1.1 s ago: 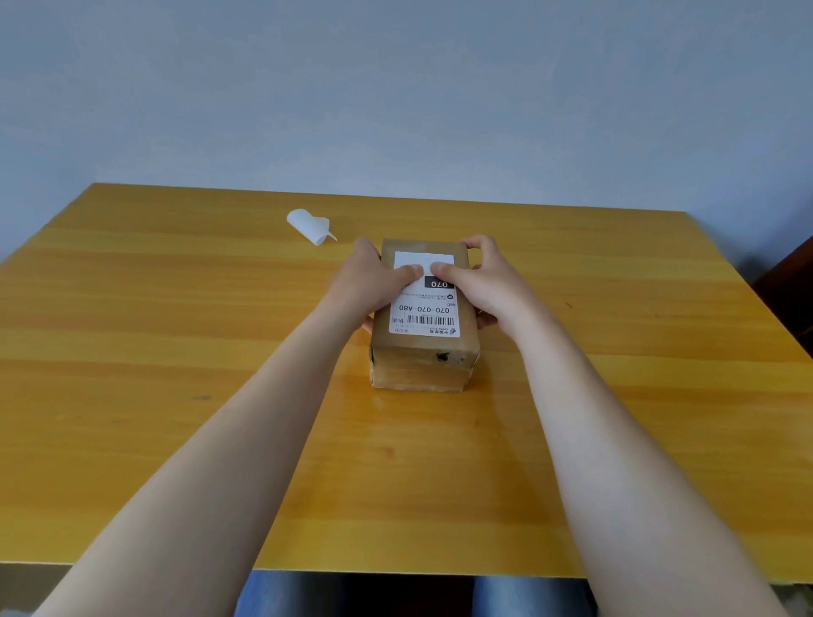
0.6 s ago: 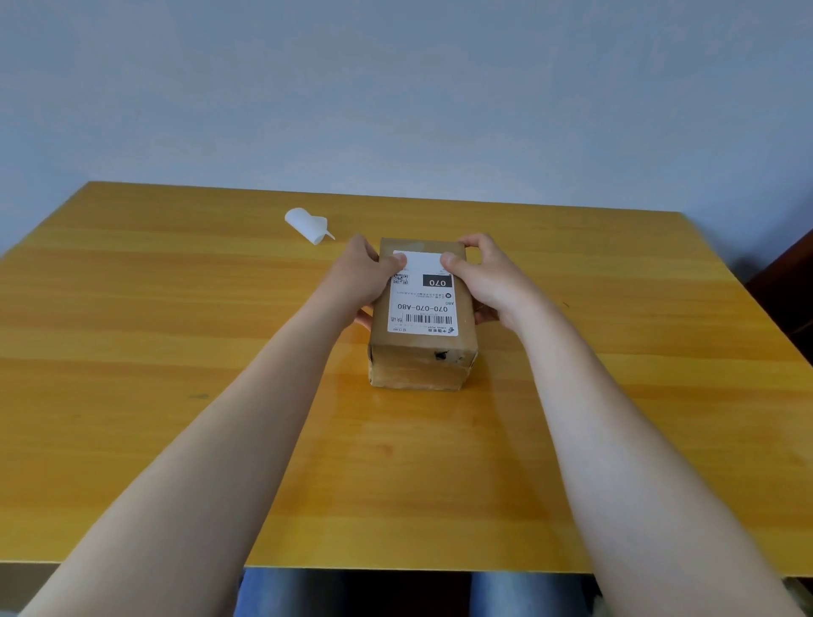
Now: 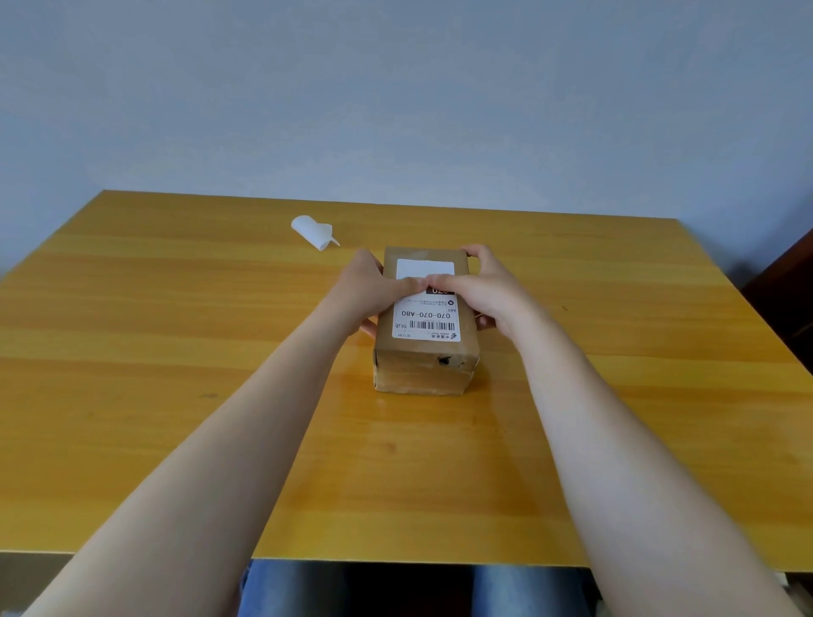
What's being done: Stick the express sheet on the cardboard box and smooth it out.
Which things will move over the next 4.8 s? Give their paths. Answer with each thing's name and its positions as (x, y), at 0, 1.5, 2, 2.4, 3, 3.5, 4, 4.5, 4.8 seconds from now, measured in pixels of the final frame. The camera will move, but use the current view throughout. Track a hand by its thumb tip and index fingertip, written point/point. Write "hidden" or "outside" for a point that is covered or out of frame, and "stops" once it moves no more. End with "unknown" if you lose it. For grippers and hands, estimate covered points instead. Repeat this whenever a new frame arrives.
left hand: (427, 282)/(386, 276) (437, 297)/(391, 277) (429, 274)/(390, 277) (421, 254)/(390, 271) (430, 283)/(396, 285) (417, 327)/(398, 291) (419, 353)/(405, 293) (434, 292)/(397, 286) (433, 301)/(401, 289)
right hand: (429, 277)/(458, 251) (426, 301)/(449, 260) (431, 270)/(457, 258) (452, 251)/(457, 255) (427, 292)/(441, 274) (437, 331)/(440, 286) (443, 355)/(448, 286) (436, 290)/(442, 281) (428, 309)/(439, 285)

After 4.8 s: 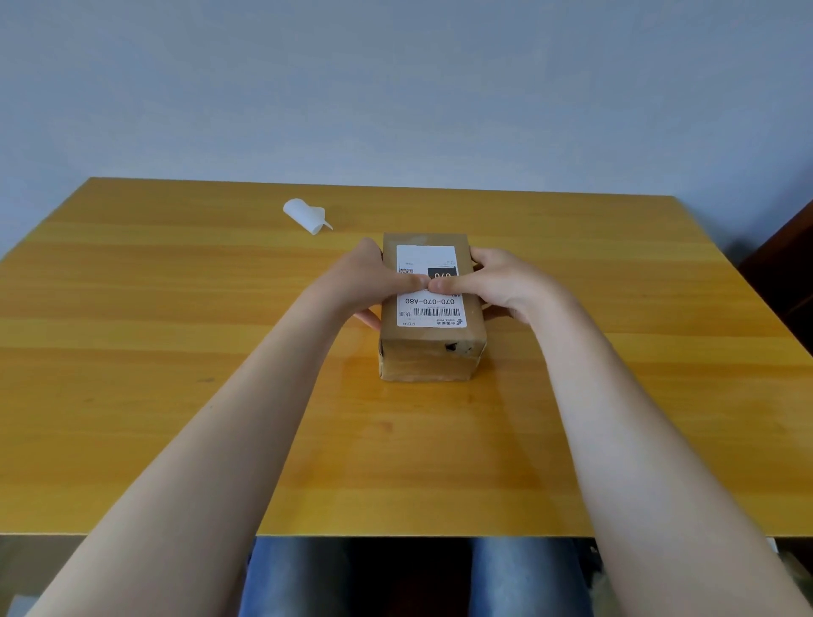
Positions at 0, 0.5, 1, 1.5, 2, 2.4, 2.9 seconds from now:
left hand: (427, 281)/(395, 269) (422, 311)/(398, 269) (431, 267)/(409, 263) (401, 261)/(403, 281) (418, 243)/(377, 256) (390, 231)/(385, 252) (421, 263)/(385, 266)
right hand: (422, 289)/(433, 265) (445, 319)/(438, 271) (435, 263)/(443, 258) (454, 264)/(446, 274) (429, 243)/(470, 252) (451, 230)/(460, 255) (413, 271)/(446, 263)

